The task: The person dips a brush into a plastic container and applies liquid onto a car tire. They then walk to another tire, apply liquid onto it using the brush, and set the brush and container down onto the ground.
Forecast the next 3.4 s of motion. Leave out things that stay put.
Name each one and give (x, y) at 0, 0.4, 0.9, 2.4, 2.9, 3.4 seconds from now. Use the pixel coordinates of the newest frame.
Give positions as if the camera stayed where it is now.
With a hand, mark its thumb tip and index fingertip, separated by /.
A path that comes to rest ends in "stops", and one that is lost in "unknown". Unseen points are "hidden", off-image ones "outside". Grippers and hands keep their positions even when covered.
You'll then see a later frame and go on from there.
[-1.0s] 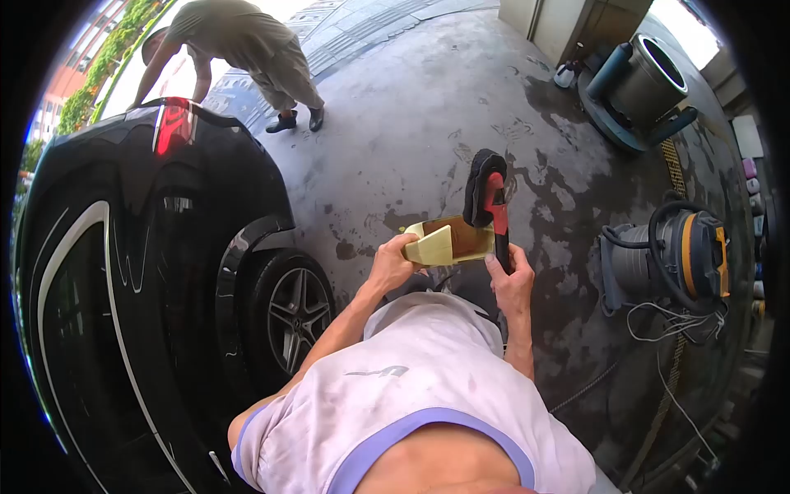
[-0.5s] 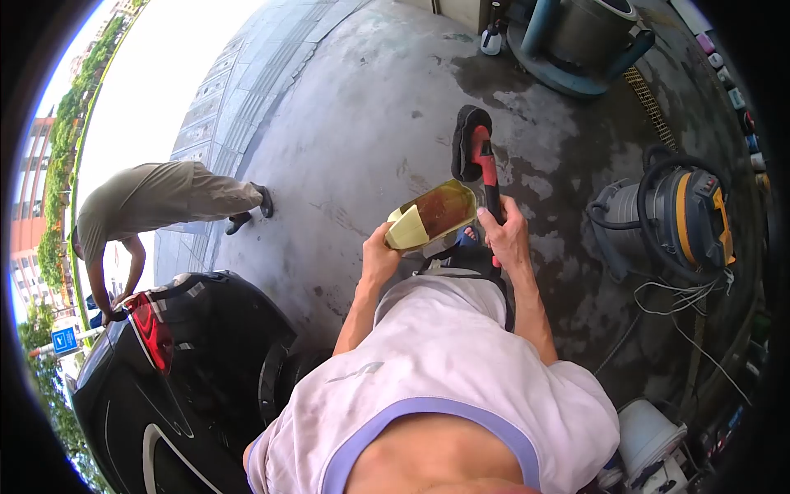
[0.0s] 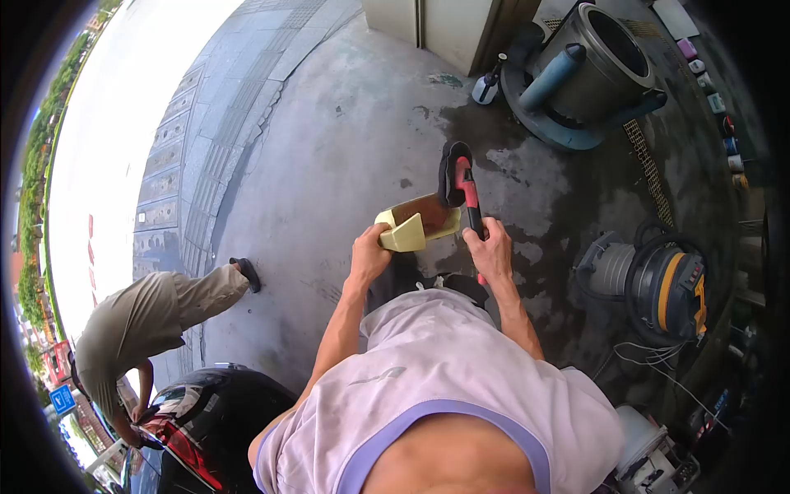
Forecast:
red and black tire brush: (467, 188) (512, 117) (462, 83) (450, 75) (450, 75) hidden
yellow cut-open plastic container: (417, 222) (415, 111) (429, 63) (451, 58) (451, 58) hidden
left hand: (390, 242)/(389, 226) (385, 118)/(389, 109) (410, 59)/(413, 57) (346, 105)/(345, 107) (404, 70)/(405, 73) (429, 66)/(430, 69)
right hand: (469, 231)/(478, 230) (489, 128)/(498, 139) (443, 79)/(451, 86) (412, 153)/(415, 162) (344, 155)/(342, 166) (298, 115)/(299, 123)

